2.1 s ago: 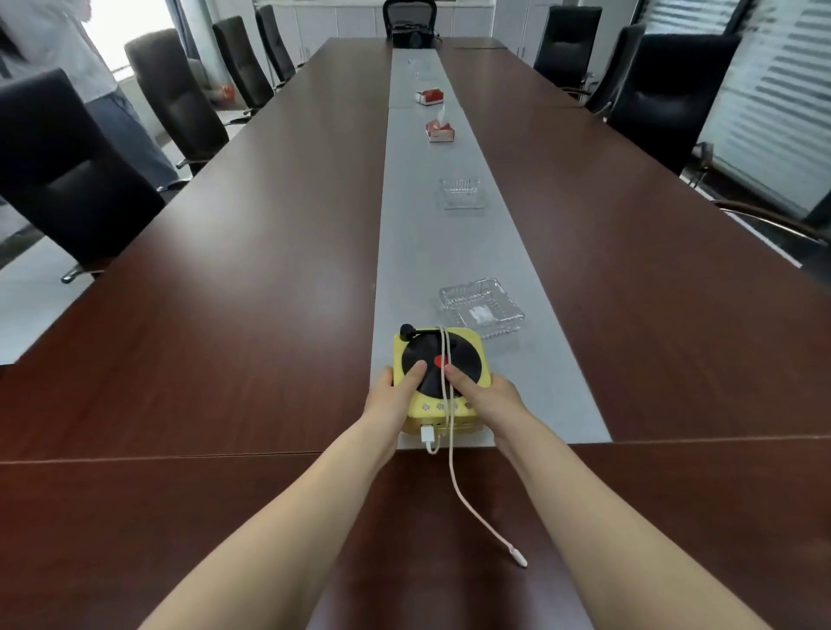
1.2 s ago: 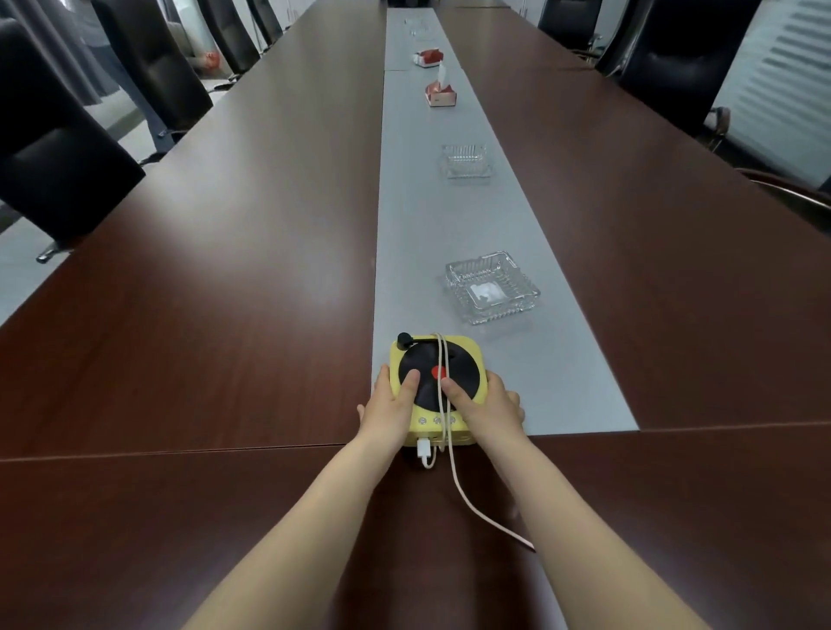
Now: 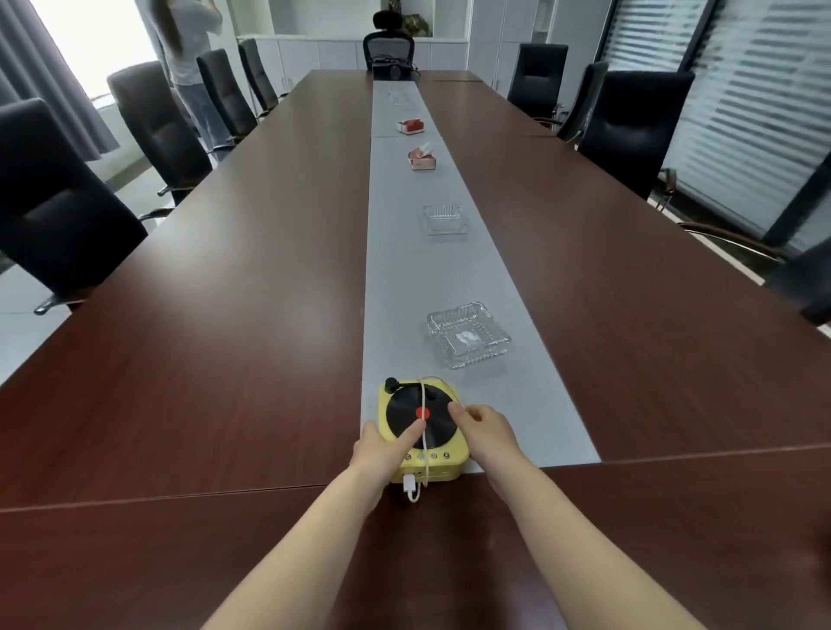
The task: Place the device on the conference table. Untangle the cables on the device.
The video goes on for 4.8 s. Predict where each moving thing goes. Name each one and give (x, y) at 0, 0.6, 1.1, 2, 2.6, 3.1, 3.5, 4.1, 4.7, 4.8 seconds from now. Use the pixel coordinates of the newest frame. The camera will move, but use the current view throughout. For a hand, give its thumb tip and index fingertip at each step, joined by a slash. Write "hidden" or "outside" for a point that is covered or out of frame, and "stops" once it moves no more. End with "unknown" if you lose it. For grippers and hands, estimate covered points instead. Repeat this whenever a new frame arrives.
yellow turntable-style speaker: (423, 427) (428, 431) (432, 419) (415, 408) stops
white USB cable: (426, 439) (435, 439) (437, 401) (479, 432) (491, 442) (527, 423) (516, 426) (551, 491) (582, 463) (582, 463)
left hand: (425, 415)/(386, 424) (419, 422)/(390, 430) (418, 417)/(408, 423) (403, 406)/(403, 411) (396, 407)/(393, 413) (399, 412)/(394, 416) (393, 410)/(390, 414) (399, 405)/(396, 412) stops
right hand: (450, 401)/(463, 408) (464, 420)/(467, 432) (500, 383)/(503, 392) (575, 459)/(575, 469) (497, 378)/(487, 406) (442, 398)/(443, 413) (505, 388)/(509, 392) (582, 454)/(587, 467) (546, 428)/(555, 406) (512, 411)/(517, 387)

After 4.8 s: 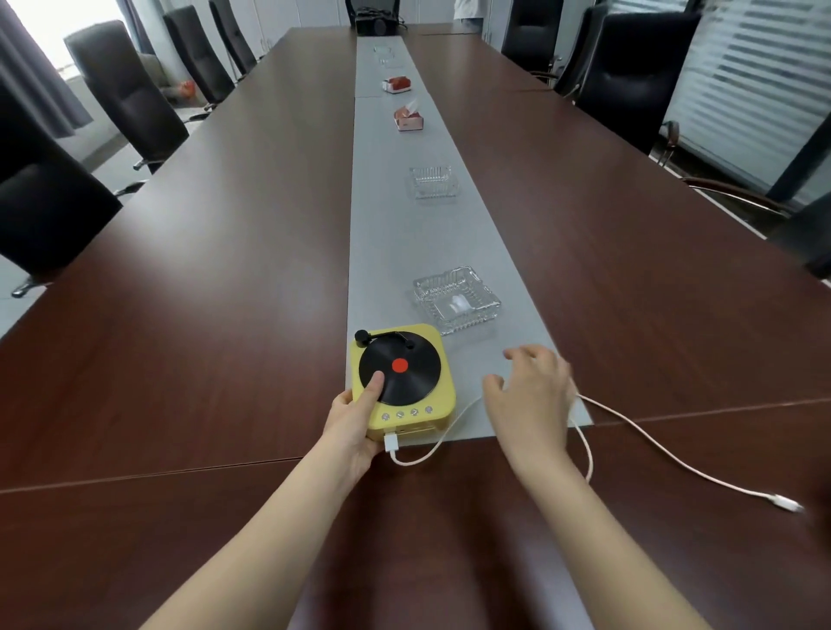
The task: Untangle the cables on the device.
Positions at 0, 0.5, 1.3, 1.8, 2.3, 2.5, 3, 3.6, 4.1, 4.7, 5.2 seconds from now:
white USB cable: (580, 435) (580, 435) (580, 435) (524, 400) (548, 403) (557, 407) (559, 417) (581, 421) (599, 471) outside hidden
left hand: (384, 376)/(378, 384) (362, 355)/(366, 361) (365, 372)/(369, 387) (609, 393)/(610, 383) (662, 409)/(624, 397) (668, 419)/(624, 408) (655, 432)/(652, 447) (669, 440)/(680, 451) (644, 462)/(664, 483) (583, 604)/outside outside
right hand: (499, 375)/(505, 350) (443, 373)/(428, 374) (458, 379)/(451, 381) (645, 406)/(633, 409) (680, 434)/(680, 430) (678, 441)/(685, 436) (665, 462)/(660, 461) (659, 461)/(669, 470) (640, 496)/(654, 523) outside outside

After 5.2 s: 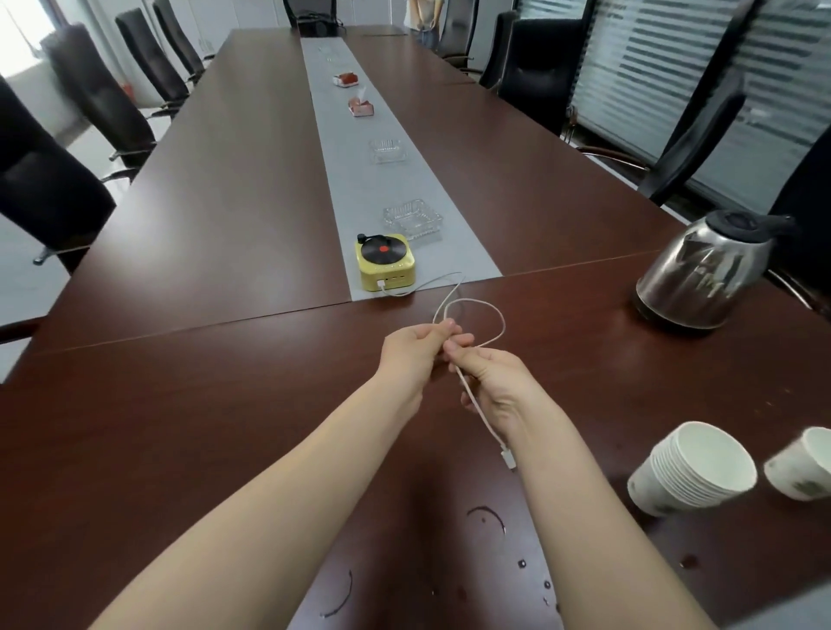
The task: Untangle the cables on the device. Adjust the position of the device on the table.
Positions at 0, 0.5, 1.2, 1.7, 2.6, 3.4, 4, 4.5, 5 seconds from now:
white USB cable: (461, 304) (445, 337) (419, 406) (382, 483) (386, 477) (373, 452) (418, 342) stops
left hand: (453, 321)/(465, 332) (468, 405)/(490, 424) outside outside outside outside outside (398, 386)/(403, 391) (358, 245)/(355, 255)
right hand: (442, 342)/(454, 363) (454, 435)/(475, 470) outside outside outside outside outside (464, 378)/(454, 390) (429, 252)/(442, 262)

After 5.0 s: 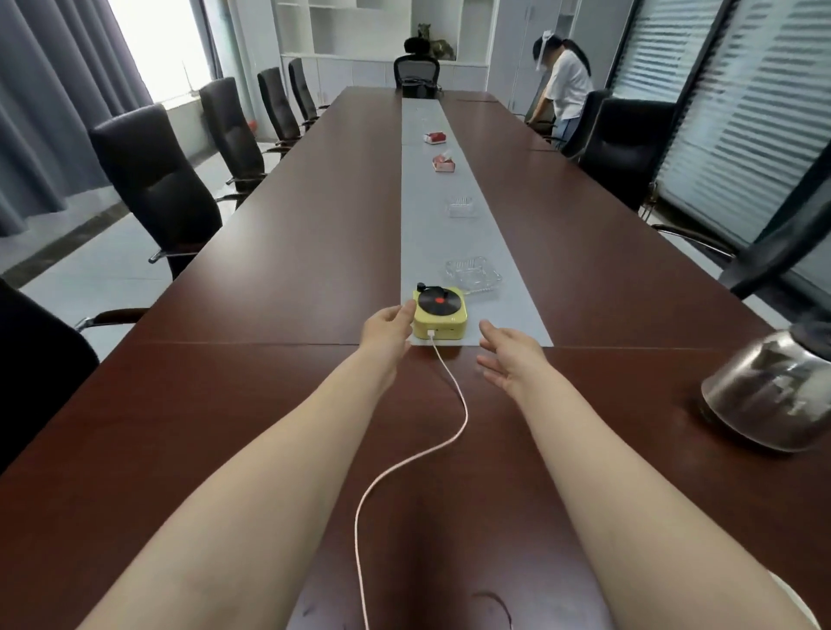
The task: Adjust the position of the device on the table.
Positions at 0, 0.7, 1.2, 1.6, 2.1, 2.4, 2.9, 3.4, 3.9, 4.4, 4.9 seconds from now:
left hand: (413, 302)/(410, 308) (409, 286)/(402, 294) (430, 309)/(423, 304) stops
right hand: (478, 318)/(490, 328) (460, 295)/(476, 303) (462, 311)/(455, 311) stops

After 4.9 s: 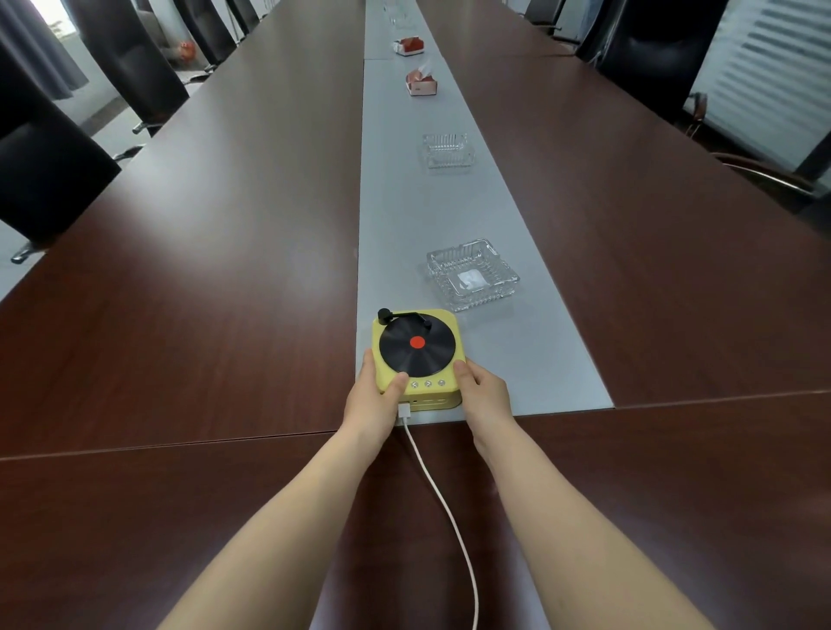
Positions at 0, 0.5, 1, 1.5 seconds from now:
left hand: (404, 371)/(388, 346) (404, 370)/(381, 344) (405, 371)/(369, 345) (385, 400)/(384, 408)
right hand: (461, 360)/(441, 358) (461, 360)/(441, 358) (460, 361)/(449, 376) (449, 400)/(452, 402)

